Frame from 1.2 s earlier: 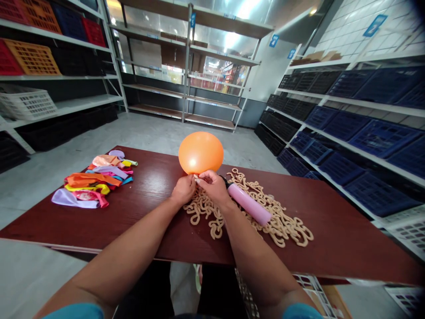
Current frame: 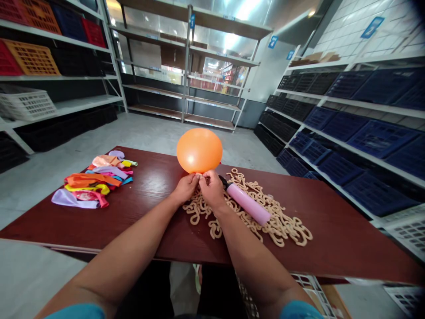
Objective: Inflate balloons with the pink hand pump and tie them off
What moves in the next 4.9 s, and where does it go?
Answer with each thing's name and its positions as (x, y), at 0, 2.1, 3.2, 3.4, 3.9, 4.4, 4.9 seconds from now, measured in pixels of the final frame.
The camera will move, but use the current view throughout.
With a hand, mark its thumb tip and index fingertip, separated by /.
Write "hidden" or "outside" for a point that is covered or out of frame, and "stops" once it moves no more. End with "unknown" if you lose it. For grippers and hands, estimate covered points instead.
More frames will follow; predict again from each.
orange balloon: (199, 151) (191, 157) (208, 144) (208, 144) (208, 144) hidden hidden
lavender balloon: (110, 171) (110, 171) (110, 171) (110, 171) (123, 168) (134, 164) (144, 162)
beige cord tie: (199, 177) (202, 183) (196, 165) (196, 165) hidden hidden hidden
left hand: (201, 175)/(201, 181) (206, 187)/(199, 192) (181, 163)/(179, 164) (148, 164)/(150, 163) (112, 173)/(116, 172) (118, 172)/(122, 169) (142, 149)/(141, 152)
right hand: (201, 176)/(202, 179) (209, 173)/(207, 173) (197, 184)/(195, 185) stops

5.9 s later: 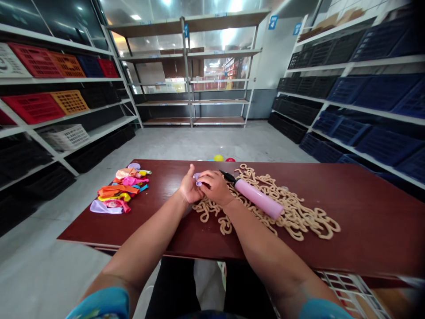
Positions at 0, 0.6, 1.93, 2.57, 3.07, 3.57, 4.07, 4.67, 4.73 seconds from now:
lavender balloon: (198, 179) (170, 174) (165, 181) (157, 177) (158, 166) (174, 142) (194, 112) (166, 31) (176, 42)
pink hand pump: (256, 198) (271, 203) (220, 195) (206, 184) (205, 181) (206, 175) (215, 173) (221, 172) (222, 173)
left hand: (196, 166)/(208, 177) (184, 168)/(183, 163) (180, 166)/(180, 167) (168, 163)/(172, 165) (178, 152)/(175, 148) unknown
right hand: (201, 183)/(197, 183) (224, 177)/(224, 171) (223, 207)/(222, 190) (211, 194)/(212, 177) (211, 193)/(215, 179) (216, 188)/(219, 180) (216, 185)/(220, 178) stops

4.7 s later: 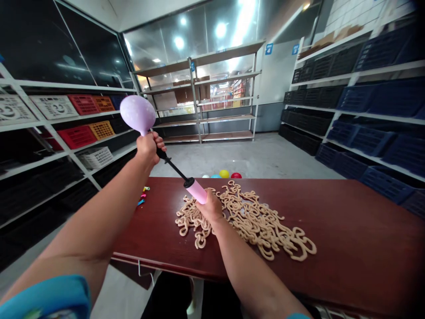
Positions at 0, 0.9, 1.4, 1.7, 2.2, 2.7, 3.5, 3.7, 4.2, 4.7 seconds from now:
lavender balloon: (137, 113) (99, 112) (148, 152) (125, 135) (126, 143) (125, 135) (147, 146) (124, 142) (123, 148) (125, 145)
left hand: (158, 135)/(153, 135) (136, 135)/(130, 138) (171, 165)/(166, 169) (153, 152)/(148, 155) (156, 159)/(151, 162) (154, 154)/(149, 155) (171, 164)/(167, 167) (155, 159)/(151, 159) (158, 162)/(154, 165) (159, 161)/(154, 163)

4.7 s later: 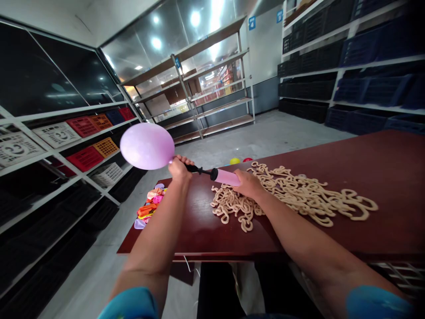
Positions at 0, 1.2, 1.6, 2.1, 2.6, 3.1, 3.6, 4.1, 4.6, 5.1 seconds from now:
lavender balloon: (147, 146) (127, 135) (163, 147) (129, 138) (160, 148) (130, 145) (158, 146) (130, 156) (152, 159) (132, 149)
left hand: (183, 156)/(179, 159) (170, 150)/(167, 152) (196, 158)/(194, 161) (171, 153)/(167, 155) (195, 158)/(193, 162) (172, 156)/(169, 158) (192, 160)/(190, 163) (173, 160)/(170, 162) (189, 163)/(187, 166) (175, 157)/(173, 161)

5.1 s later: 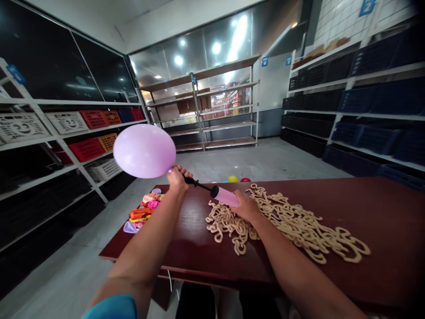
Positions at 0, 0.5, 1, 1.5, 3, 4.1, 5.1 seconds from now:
lavender balloon: (145, 152) (163, 154) (145, 150) (156, 149) (149, 156) (133, 148) (173, 173)
pink hand pump: (226, 197) (227, 197) (225, 197) (227, 197) (223, 199) (225, 197) (247, 208)
left hand: (182, 166)/(179, 169) (195, 171)/(192, 174) (182, 168)/(179, 171) (190, 168)/(187, 171) (187, 174)/(184, 176) (180, 167)/(177, 171) (206, 187)/(203, 190)
right hand: (232, 206)/(233, 197) (232, 207)/(233, 196) (232, 207)/(232, 197) (232, 207)/(232, 196) (232, 207)/(231, 197) (232, 206)/(232, 197) (220, 209)/(218, 197)

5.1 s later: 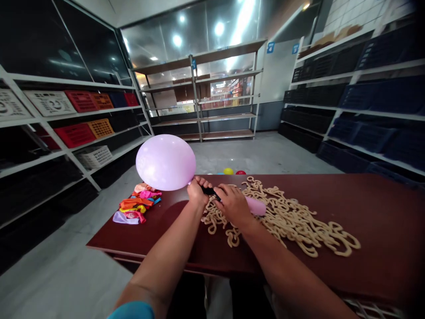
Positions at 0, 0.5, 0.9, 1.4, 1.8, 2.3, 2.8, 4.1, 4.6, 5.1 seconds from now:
lavender balloon: (166, 162) (177, 160) (215, 167) (228, 161) (232, 163) (229, 160) (216, 159) (202, 162) (212, 170) (204, 165)
pink hand pump: (243, 202) (279, 213) (272, 204) stops
left hand: (202, 178)/(198, 181) (198, 188)/(195, 191) (202, 191)/(195, 190) (217, 195)/(215, 204) (213, 193)/(214, 200) (213, 192)/(211, 198) (201, 183)/(198, 189) (204, 185)/(204, 190) (211, 190)/(211, 198) (203, 185)/(204, 192)
right hand: (215, 201)/(213, 189) (245, 195)/(247, 190) (207, 205)/(207, 191) (209, 188)/(207, 190) (211, 188)/(211, 192) (209, 190)/(208, 190) (204, 204)/(204, 199) (207, 195)/(201, 194) (211, 198)/(207, 201) (210, 190)/(212, 192)

